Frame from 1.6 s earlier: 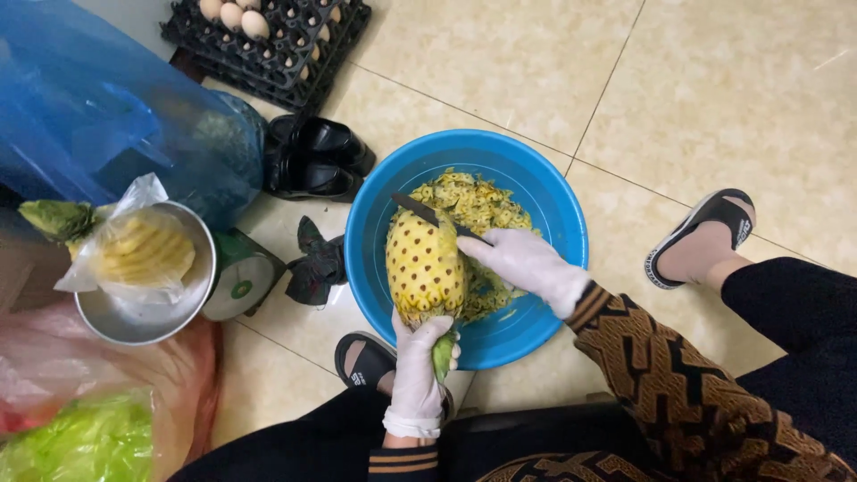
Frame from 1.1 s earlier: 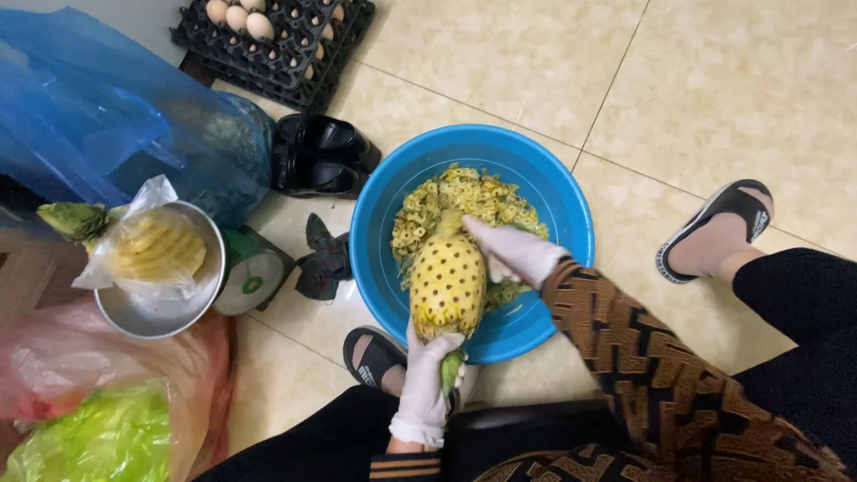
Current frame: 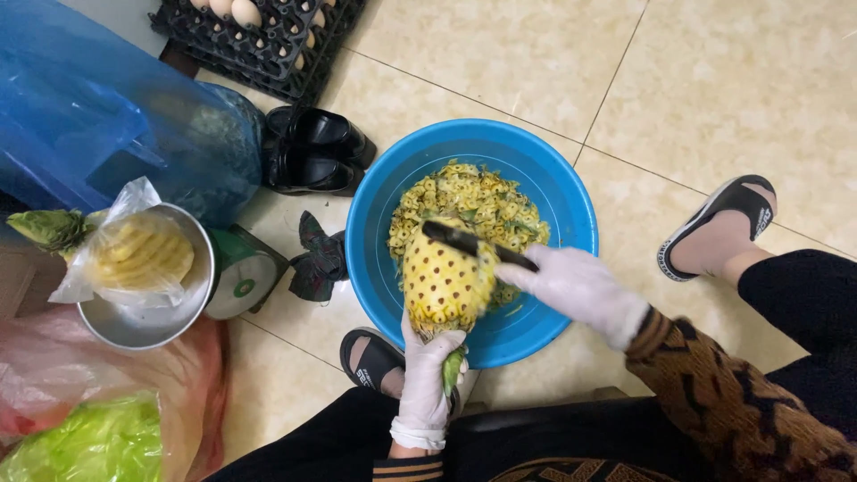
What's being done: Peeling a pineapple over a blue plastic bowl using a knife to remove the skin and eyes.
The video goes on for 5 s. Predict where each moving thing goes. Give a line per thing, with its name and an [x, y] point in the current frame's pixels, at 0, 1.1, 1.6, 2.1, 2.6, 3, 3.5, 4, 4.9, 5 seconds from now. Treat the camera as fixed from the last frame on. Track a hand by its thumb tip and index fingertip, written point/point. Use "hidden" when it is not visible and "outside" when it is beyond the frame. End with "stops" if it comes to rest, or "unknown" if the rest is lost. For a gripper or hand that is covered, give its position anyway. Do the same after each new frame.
peeled pineapple with brown eyes: [441, 277] [421, 275] [422, 272] [430, 268] [426, 267] [427, 269] [435, 273] [440, 271] stops
dark-bladed knife with wooden handle: [514, 258] [500, 295] [489, 274] [478, 243] [529, 310] [500, 285] [480, 238] [507, 264] [529, 262] [536, 270]
left hand: [455, 340]/[417, 297] [435, 309]/[439, 317] [436, 314]/[439, 309] [443, 317]/[435, 311] [432, 311]/[446, 312] [432, 312]/[449, 311] [438, 317]/[451, 318] [442, 323]/[446, 319] [440, 332]/[457, 329] [436, 332]/[458, 334]
right hand: [493, 268]/[524, 291] [482, 316]/[514, 303] [472, 289]/[511, 298] [457, 253]/[498, 275] [519, 331]/[546, 327] [488, 309]/[515, 301] [492, 260]/[473, 262] [493, 282]/[527, 287] [531, 274]/[537, 298] [536, 288]/[544, 292]

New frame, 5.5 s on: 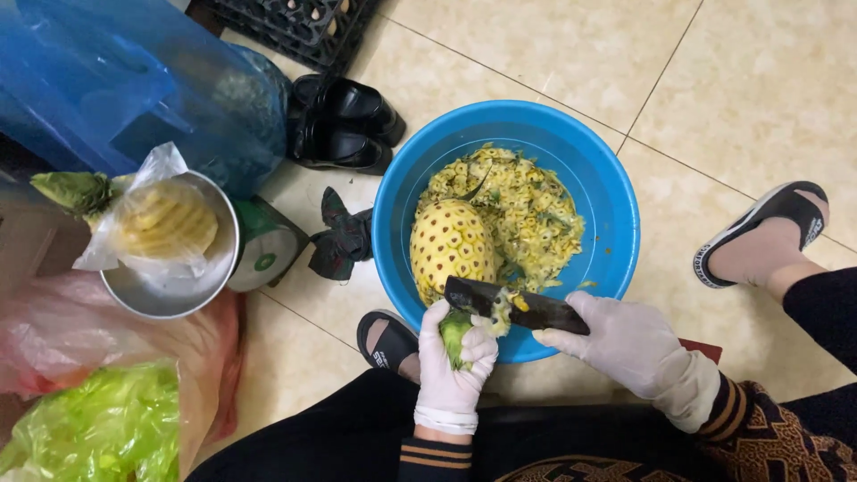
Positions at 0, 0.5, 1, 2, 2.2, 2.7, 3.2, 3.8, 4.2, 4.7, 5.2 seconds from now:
peeled pineapple with brown eyes: [450, 252] [455, 255] [446, 258] [453, 260] [453, 258] [461, 260] [464, 263] [471, 269] [471, 264] [470, 265] [481, 265]
dark-bladed knife with wooden handle: [562, 316] [531, 289] [526, 294] [510, 242] [536, 271] [526, 241] [523, 231] [529, 220] [576, 270] [578, 270] [578, 220]
left hand: [442, 303]/[468, 313] [448, 304]/[473, 316] [442, 304]/[468, 313] [456, 309]/[473, 311] [453, 307]/[476, 319] [452, 316]/[479, 324] [455, 321]/[481, 330] [464, 338]/[489, 331] [460, 331]/[485, 329] [458, 331]/[483, 332] [470, 334]/[495, 332]
right hand: [543, 342]/[580, 326] [512, 312]/[547, 307] [506, 312]/[546, 311] [497, 253]/[524, 278] [528, 287]/[540, 298] [528, 239]/[533, 283] [520, 240]/[538, 274] [514, 206]/[500, 226] [568, 295]/[586, 304] [574, 290]/[582, 298] [566, 199]/[553, 263]

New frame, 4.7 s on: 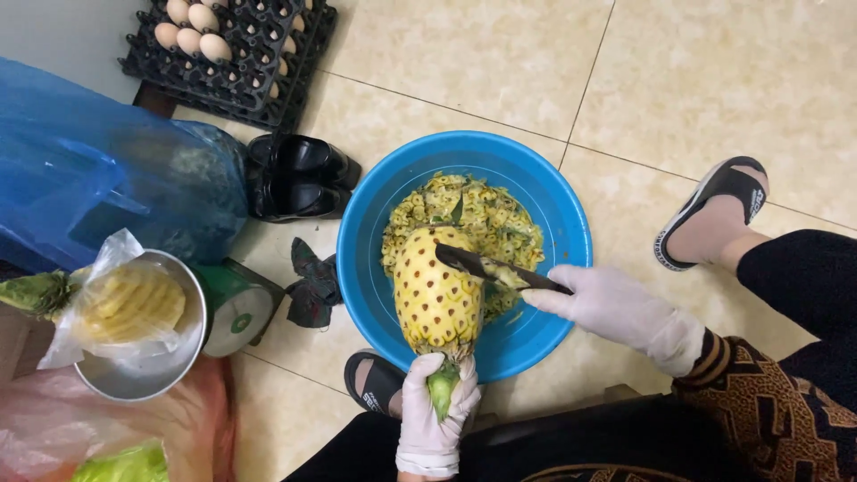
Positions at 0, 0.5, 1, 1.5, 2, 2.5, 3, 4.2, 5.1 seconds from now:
peeled pineapple with brown eyes: [438, 291] [448, 289] [423, 284] [419, 287] [417, 287] [419, 289] [415, 294] [418, 292] [428, 292]
dark-bladed knife with wooden handle: [536, 280] [523, 234] [529, 324] [511, 308] [520, 315] [504, 288] [498, 308] [515, 321] [474, 254]
left hand: [436, 357]/[460, 354] [447, 358]/[471, 352] [425, 340]/[451, 342] [427, 340]/[448, 339] [422, 335]/[445, 345] [417, 336]/[444, 349] [417, 340]/[444, 344] [421, 338]/[446, 342] [427, 342]/[453, 354]
right hand: [533, 300]/[546, 306] [508, 217]/[509, 278] [518, 352]/[554, 338] [498, 336]/[541, 322] [509, 340]/[537, 330] [498, 304]/[523, 322] [500, 337]/[494, 311] [501, 343]/[540, 343] [464, 262]/[491, 288]

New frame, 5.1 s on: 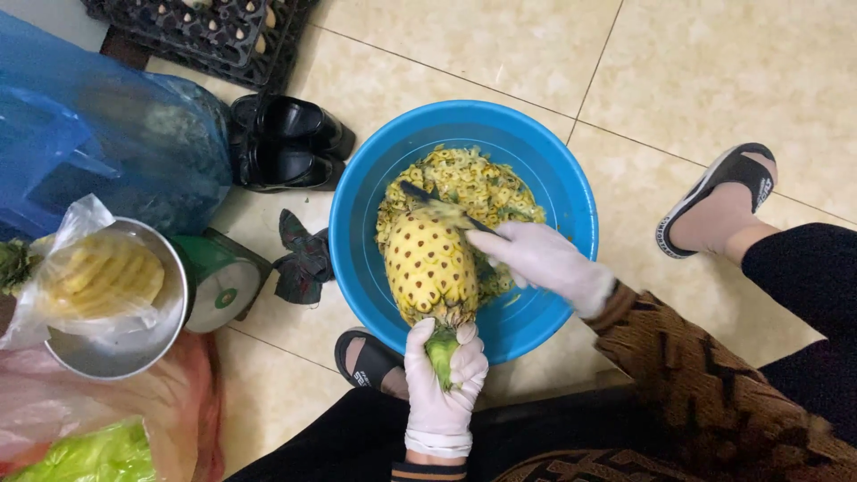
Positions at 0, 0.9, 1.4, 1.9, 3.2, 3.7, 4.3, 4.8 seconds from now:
dark-bladed knife with wooden handle: [482, 230] [530, 303] [515, 270] [516, 262] [489, 235] [508, 286] [506, 250] [494, 229]
left hand: [427, 322]/[455, 334] [434, 318]/[458, 317] [436, 321]/[461, 324] [424, 324]/[456, 329] [422, 326]/[454, 326] [417, 326]/[443, 337] [422, 330]/[456, 328] [424, 332]/[458, 335]
right hand: [472, 239]/[497, 267] [518, 328]/[544, 323] [508, 295]/[533, 304] [515, 280]/[520, 293] [483, 245]/[505, 277] [493, 314]/[525, 291] [503, 262]/[513, 288] [488, 239]/[505, 270]

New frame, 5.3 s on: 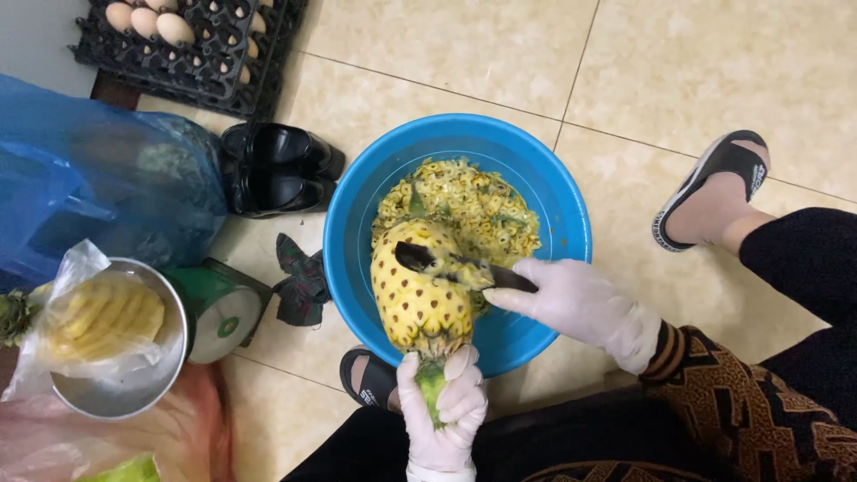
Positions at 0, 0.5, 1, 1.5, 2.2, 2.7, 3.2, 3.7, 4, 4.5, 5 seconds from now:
peeled pineapple with brown eyes: [422, 288] [437, 291] [433, 294] [438, 294] [436, 294] [447, 301] [453, 299] [448, 305] [438, 296] [457, 302] [420, 290]
dark-bladed knife with wooden handle: [506, 278] [485, 231] [506, 281] [502, 269] [534, 284] [509, 261] [530, 238] [493, 243] [524, 280] [507, 245] [542, 318]
left hand: [413, 356]/[446, 360] [428, 364]/[464, 367] [427, 360]/[463, 366] [433, 363]/[467, 376] [423, 368]/[461, 381] [435, 374]/[470, 390] [442, 376]/[475, 396] [442, 379]/[478, 390] [427, 371]/[466, 378] [447, 375]/[482, 389] [415, 357]/[446, 371]
right hand: [498, 304]/[519, 294] [478, 223]/[494, 282] [491, 305]/[530, 302] [502, 291]/[513, 299] [551, 313]/[523, 301] [507, 264]/[529, 299] [526, 227]/[525, 294] [483, 238]/[497, 276] [529, 289]/[548, 317] [477, 217]/[527, 278] [539, 346]/[561, 336]

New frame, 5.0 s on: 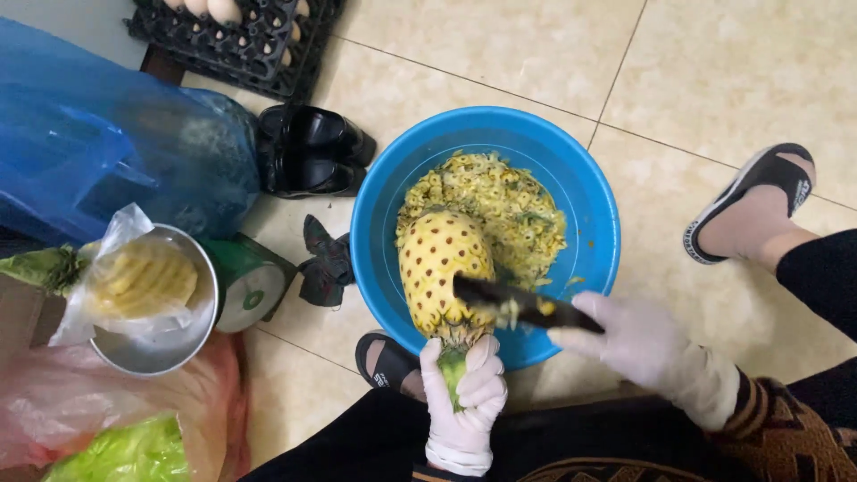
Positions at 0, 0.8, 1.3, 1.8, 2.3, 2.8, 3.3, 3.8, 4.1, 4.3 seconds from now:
peeled pineapple with brown eyes: [446, 276] [434, 281] [446, 280] [462, 290] [506, 294] [513, 326] [455, 285] [421, 258] [417, 252] [425, 252]
dark-bladed knife with wooden handle: [565, 315] [504, 279] [538, 287] [529, 260] [489, 189] [549, 212] [624, 270] [571, 300] [562, 295] [532, 274]
left hand: [436, 341]/[466, 356] [428, 339]/[457, 349] [442, 342]/[472, 348] [450, 355]/[479, 375] [478, 371]/[538, 384] [519, 452]/[431, 296] [484, 401]/[430, 287] [466, 346]/[391, 275] [463, 332]/[387, 275] [473, 317]/[391, 277]
right hand: [560, 342]/[583, 335] [486, 306]/[517, 287] [536, 312]/[555, 315] [521, 225]/[513, 284] [540, 219]/[521, 267] [578, 217]/[521, 233] [621, 266]/[572, 274] [557, 336]/[579, 300] [547, 329]/[581, 305] [511, 302]/[547, 277]

